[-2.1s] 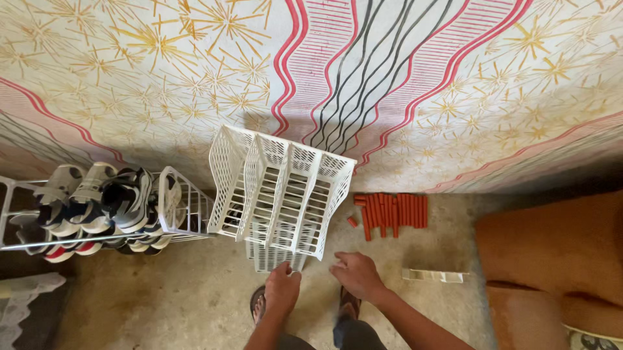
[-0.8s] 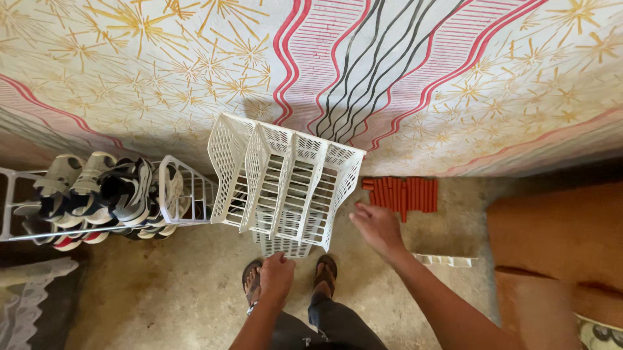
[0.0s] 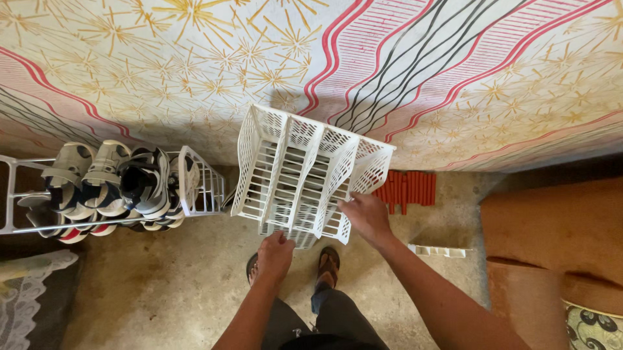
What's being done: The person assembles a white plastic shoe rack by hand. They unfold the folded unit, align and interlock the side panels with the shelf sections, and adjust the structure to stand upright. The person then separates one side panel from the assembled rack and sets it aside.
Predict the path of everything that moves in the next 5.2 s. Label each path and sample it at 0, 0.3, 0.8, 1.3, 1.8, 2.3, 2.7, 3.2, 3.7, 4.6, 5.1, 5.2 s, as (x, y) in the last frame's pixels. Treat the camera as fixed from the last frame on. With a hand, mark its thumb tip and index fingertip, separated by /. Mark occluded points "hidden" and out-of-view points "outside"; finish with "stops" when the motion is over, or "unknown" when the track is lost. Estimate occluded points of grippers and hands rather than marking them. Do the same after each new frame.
white plastic slotted rack: (307, 177) (303, 181) (317, 198) (335, 209) (330, 209) (316, 214) (307, 210) (317, 206) (311, 212) (310, 217) (306, 195) (305, 193)
flat white perforated panel: (321, 139) (318, 143) (331, 159) (353, 169) (344, 177) (328, 181) (327, 180) (357, 208) (351, 209) (354, 213) (351, 191) (349, 190)
left hand: (291, 240)/(284, 239) (293, 248)/(287, 245) (291, 252)/(283, 248) (319, 228)/(304, 211) (341, 204)/(327, 177) (319, 193)/(322, 193) (316, 195)/(319, 192) (337, 222)/(344, 214) (345, 225)/(344, 218) (346, 228)/(346, 222) (327, 240)/(328, 208) (338, 236)/(333, 206)
right hand: (339, 202)/(351, 192) (326, 173)/(333, 176) (357, 191)/(354, 200) (377, 209)/(371, 212) (368, 217)/(361, 225) (343, 226)/(345, 233) (382, 222)/(377, 207) (352, 233)/(353, 221) (356, 226)/(350, 224) (358, 230)/(354, 232) (357, 206)/(359, 209) (352, 202)/(354, 204)

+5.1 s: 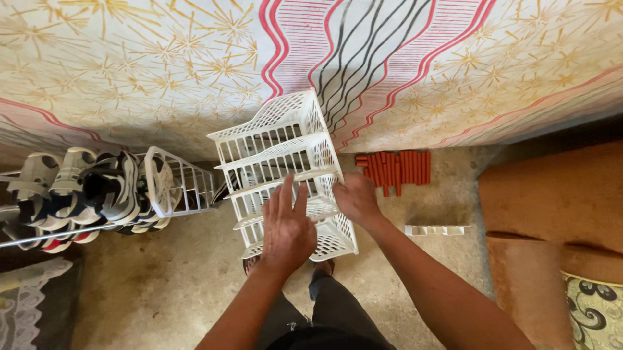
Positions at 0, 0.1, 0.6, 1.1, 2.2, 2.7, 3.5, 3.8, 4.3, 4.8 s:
white plastic slotted rack: (282, 177) (279, 175) (278, 161) (271, 162) (272, 164) (269, 166) (272, 161) stops
flat white perforated panel: (326, 170) (322, 169) (322, 151) (314, 155) stops
left hand: (301, 221)/(300, 189) (313, 217)/(305, 187) (314, 200)/(315, 198) (315, 206)/(317, 200) (302, 219)/(300, 198) (322, 244)/(315, 239) (320, 241)/(314, 238) (317, 245)/(315, 241) (298, 200)/(302, 185) (302, 201)/(305, 190)
right hand: (336, 185)/(338, 188) (331, 181)/(334, 183) (334, 196)/(327, 184) (324, 211)/(323, 212) (325, 210)/(320, 205) (318, 204)/(319, 208) (326, 210)/(331, 213) (327, 206)/(329, 210) (319, 208)/(316, 205) (317, 192)/(313, 176)

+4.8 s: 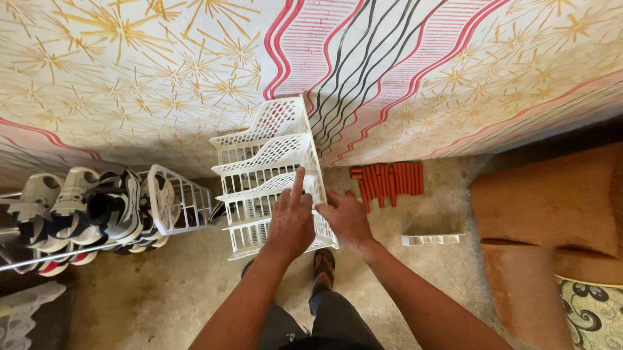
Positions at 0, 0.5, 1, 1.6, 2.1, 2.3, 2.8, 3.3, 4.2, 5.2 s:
white plastic slotted rack: (273, 179) (265, 180) (256, 179) (264, 190) (267, 192) (267, 194) (266, 193) (265, 192) (265, 187) (263, 177)
flat white perforated panel: (315, 171) (310, 176) (294, 177) (310, 194) (315, 197) (312, 197) (311, 194) (310, 190) (309, 181) (306, 170)
left hand: (305, 216)/(307, 205) (290, 184)/(288, 147) (283, 170)/(276, 135) (293, 162)/(298, 160) (298, 166)/(302, 163) (297, 164)/(300, 160) (297, 163)/(299, 158) (301, 197)/(301, 188) (294, 190)/(303, 186) (302, 214)/(309, 208)
right hand: (320, 206)/(315, 191) (319, 197)/(316, 199) (295, 177)/(296, 182) (308, 168)/(307, 174) (314, 169)/(315, 175) (312, 167)/(313, 176) (310, 164)/(313, 175) (301, 165)/(307, 171) (315, 191)/(316, 194) (317, 223)/(312, 207)

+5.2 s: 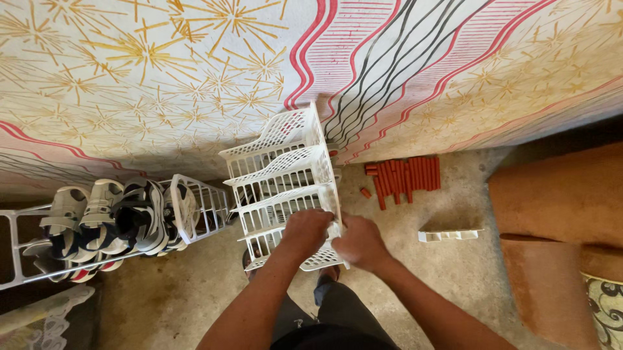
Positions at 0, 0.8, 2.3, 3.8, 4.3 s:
white plastic slotted rack: (284, 192) (284, 189) (279, 190) (299, 219) (302, 223)
flat white perforated panel: (327, 185) (325, 178) (322, 174) (347, 216) (346, 219)
left hand: (323, 229)/(330, 223) (325, 227)/(328, 223) (328, 257)/(331, 254) (327, 189)/(322, 177) (323, 194)/(325, 193)
right hand: (339, 240)/(334, 223) (342, 228)/(340, 225) (341, 233)/(344, 239) (340, 199)/(347, 209) (336, 191)/(341, 199)

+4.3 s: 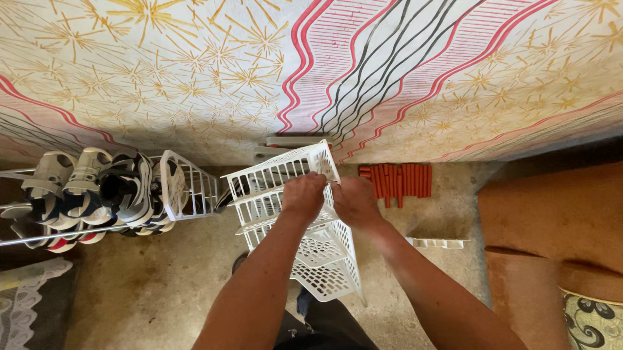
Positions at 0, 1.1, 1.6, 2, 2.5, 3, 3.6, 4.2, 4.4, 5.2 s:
white plastic slotted rack: (295, 214) (295, 202) (293, 203) (293, 195) (279, 187) (291, 197) (284, 191) (285, 191) (287, 186) (319, 230)
flat white perforated panel: (339, 214) (336, 194) (336, 195) (334, 187) (312, 167) (312, 157) (305, 152) (300, 157) (309, 151) (341, 157)
left hand: (318, 187)/(320, 187) (334, 206)/(333, 202) (324, 209)/(334, 199) (332, 237)/(332, 213) (330, 211)/(329, 212) (337, 197)/(337, 186) (340, 189)/(334, 192) (338, 202)/(333, 195) (339, 194)/(333, 196) (322, 205)/(322, 210)
right hand: (332, 184)/(336, 193) (348, 213)/(343, 212) (344, 211)/(345, 214) (338, 194)/(348, 201) (353, 215)/(356, 216) (362, 182)/(371, 188) (347, 186)/(363, 183) (350, 193)/(363, 198) (359, 192)/(374, 194) (380, 222)/(373, 199)

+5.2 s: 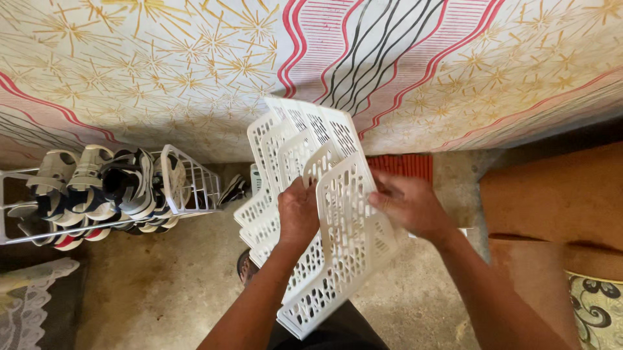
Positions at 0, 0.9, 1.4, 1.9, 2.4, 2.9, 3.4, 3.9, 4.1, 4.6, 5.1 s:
white plastic slotted rack: (313, 209) (307, 217) (291, 214) (328, 216) (327, 218) (324, 231) (328, 226) (330, 215) (336, 211) (313, 214) (317, 222)
flat white perforated panel: (331, 136) (309, 174) (283, 189) (306, 221) (319, 231) (317, 249) (323, 249) (375, 235) (393, 226) (392, 232) (395, 242)
left hand: (315, 186)/(316, 191) (280, 203)/(286, 197) (233, 222)/(244, 217) (310, 235)/(315, 219) (372, 233)/(367, 212) (367, 236)/(359, 224) (363, 230)/(359, 223) (353, 187)/(347, 193) (343, 189)/(341, 197) (308, 238)/(312, 233) (320, 247)/(325, 244)
right hand: (371, 196)/(364, 176) (371, 220)/(355, 224) (367, 233)/(359, 226) (382, 231)/(377, 219) (391, 198)/(385, 190) (384, 206)/(385, 201) (384, 200)/(391, 183) (448, 265)/(474, 254) (443, 270)/(422, 268) (455, 235)/(443, 234) (456, 237)/(447, 241)

